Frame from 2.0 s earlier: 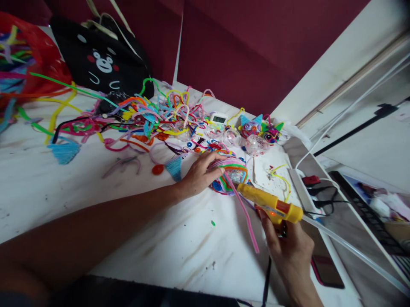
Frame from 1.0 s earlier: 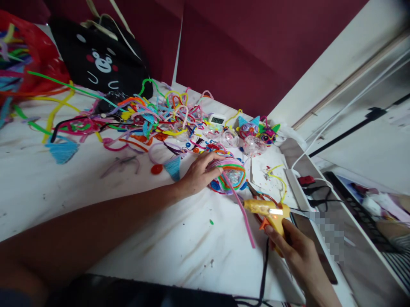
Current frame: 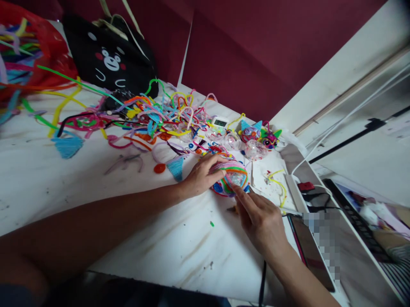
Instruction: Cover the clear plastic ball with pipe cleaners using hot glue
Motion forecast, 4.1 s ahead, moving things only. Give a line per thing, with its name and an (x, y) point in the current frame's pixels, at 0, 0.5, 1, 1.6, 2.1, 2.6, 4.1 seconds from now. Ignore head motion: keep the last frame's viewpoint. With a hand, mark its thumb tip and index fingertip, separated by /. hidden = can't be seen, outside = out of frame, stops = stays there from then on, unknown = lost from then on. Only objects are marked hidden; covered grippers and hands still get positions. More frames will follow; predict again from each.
pink pipe cleaner: (229, 184) (229, 184) (229, 181) (227, 180) (229, 179) (234, 186) (242, 194)
left hand: (223, 171)/(228, 165) (223, 171)/(228, 165) (223, 171)/(228, 164) (222, 170)/(226, 163) (228, 175)/(228, 162) (228, 173)/(231, 159) (229, 176)/(232, 173)
right hand: (239, 202)/(232, 185) (239, 202)/(230, 184) (240, 202)/(230, 184) (240, 200)/(230, 184) (241, 201)/(231, 185) (244, 201)/(236, 188) (247, 201)/(240, 189)

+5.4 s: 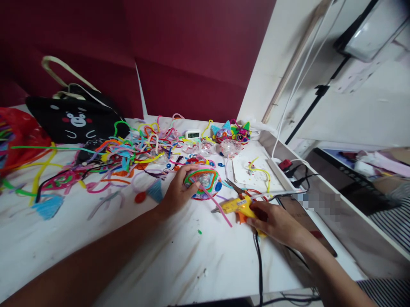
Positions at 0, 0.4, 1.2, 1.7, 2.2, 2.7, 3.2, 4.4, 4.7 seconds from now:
yellow hot glue gun: (242, 207) (243, 205) (254, 196) (243, 199) (241, 199) (240, 201) (244, 203) stops
right hand: (250, 218)/(250, 214) (250, 215)/(252, 217) (246, 209)/(248, 201) (239, 213)/(237, 205) (238, 214)/(236, 207) (237, 215)/(234, 206) (239, 216)/(237, 206) (240, 218)/(239, 208) (240, 218)/(239, 210)

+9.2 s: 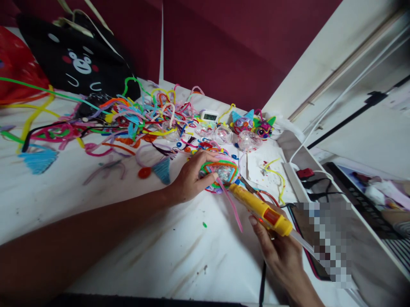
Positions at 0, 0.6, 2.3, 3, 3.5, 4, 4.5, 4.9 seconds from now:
yellow hot glue gun: (261, 210) (266, 210) (266, 211) (264, 210) (264, 209) (265, 208) (265, 204) (267, 202)
right hand: (253, 224)/(255, 211) (255, 223)/(256, 211) (255, 226)/(260, 211) (254, 223)/(256, 211) (253, 221)/(254, 211) (253, 220)/(252, 210) (254, 216)/(252, 210) (257, 216)/(256, 208)

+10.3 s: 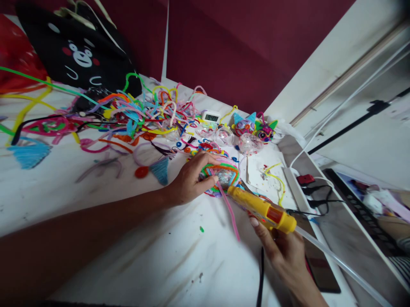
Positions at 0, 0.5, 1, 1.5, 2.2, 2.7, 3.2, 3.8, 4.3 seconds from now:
yellow hot glue gun: (263, 211) (267, 212) (261, 211) (261, 214) (268, 215) (271, 214) (271, 214) (262, 215) (259, 210)

